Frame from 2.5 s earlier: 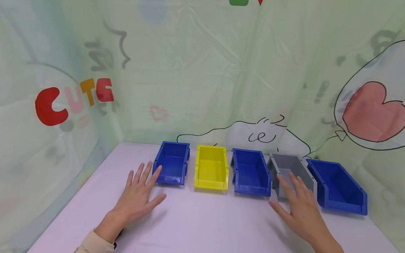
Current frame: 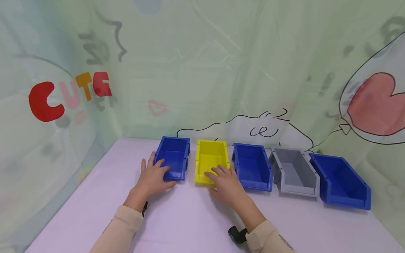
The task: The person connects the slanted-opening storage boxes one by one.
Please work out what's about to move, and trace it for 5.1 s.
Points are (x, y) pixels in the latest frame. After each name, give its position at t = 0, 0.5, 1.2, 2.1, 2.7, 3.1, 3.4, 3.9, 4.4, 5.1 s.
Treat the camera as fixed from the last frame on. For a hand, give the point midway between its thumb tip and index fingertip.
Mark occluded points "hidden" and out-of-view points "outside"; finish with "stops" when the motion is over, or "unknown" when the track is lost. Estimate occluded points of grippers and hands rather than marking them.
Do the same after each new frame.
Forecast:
yellow storage box: (212, 163) (212, 162) (211, 157) (207, 150) (207, 151) (206, 152) stops
right hand: (217, 182) (219, 179) (218, 176) (213, 169) (212, 170) (211, 169) (211, 169) (211, 170) (209, 170) (206, 170)

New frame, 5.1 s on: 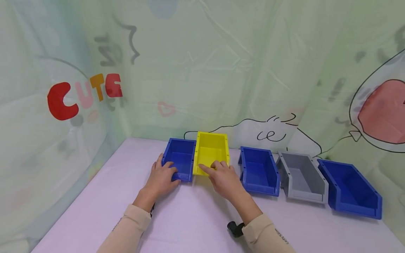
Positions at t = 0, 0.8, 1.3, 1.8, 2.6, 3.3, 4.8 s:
yellow storage box: (211, 155) (212, 155) (211, 155) (211, 155) (212, 155) (210, 161) (210, 164)
right hand: (213, 172) (213, 170) (205, 165) (207, 163) (202, 165) (202, 170) (221, 162)

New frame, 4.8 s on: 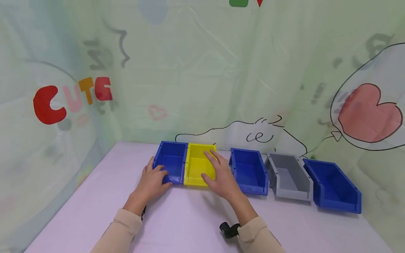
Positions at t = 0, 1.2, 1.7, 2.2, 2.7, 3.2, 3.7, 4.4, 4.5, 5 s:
blue storage box: (249, 171) (249, 171) (249, 171) (248, 171) (249, 168) (249, 164) (242, 160) (239, 160) stops
right hand: (212, 162) (238, 166) (239, 174) (240, 176) (241, 173) (240, 168) (235, 165) unknown

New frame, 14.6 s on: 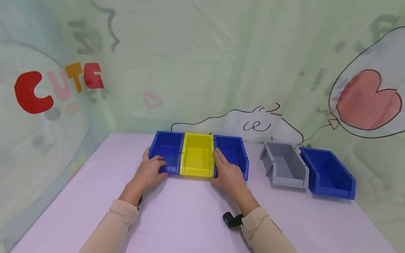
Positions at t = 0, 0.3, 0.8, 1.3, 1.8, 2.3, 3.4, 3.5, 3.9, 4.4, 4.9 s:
right hand: (221, 165) (221, 164) (221, 165) (221, 165) (221, 165) (221, 165) (234, 153) (236, 152) (242, 151) (254, 149) (265, 150)

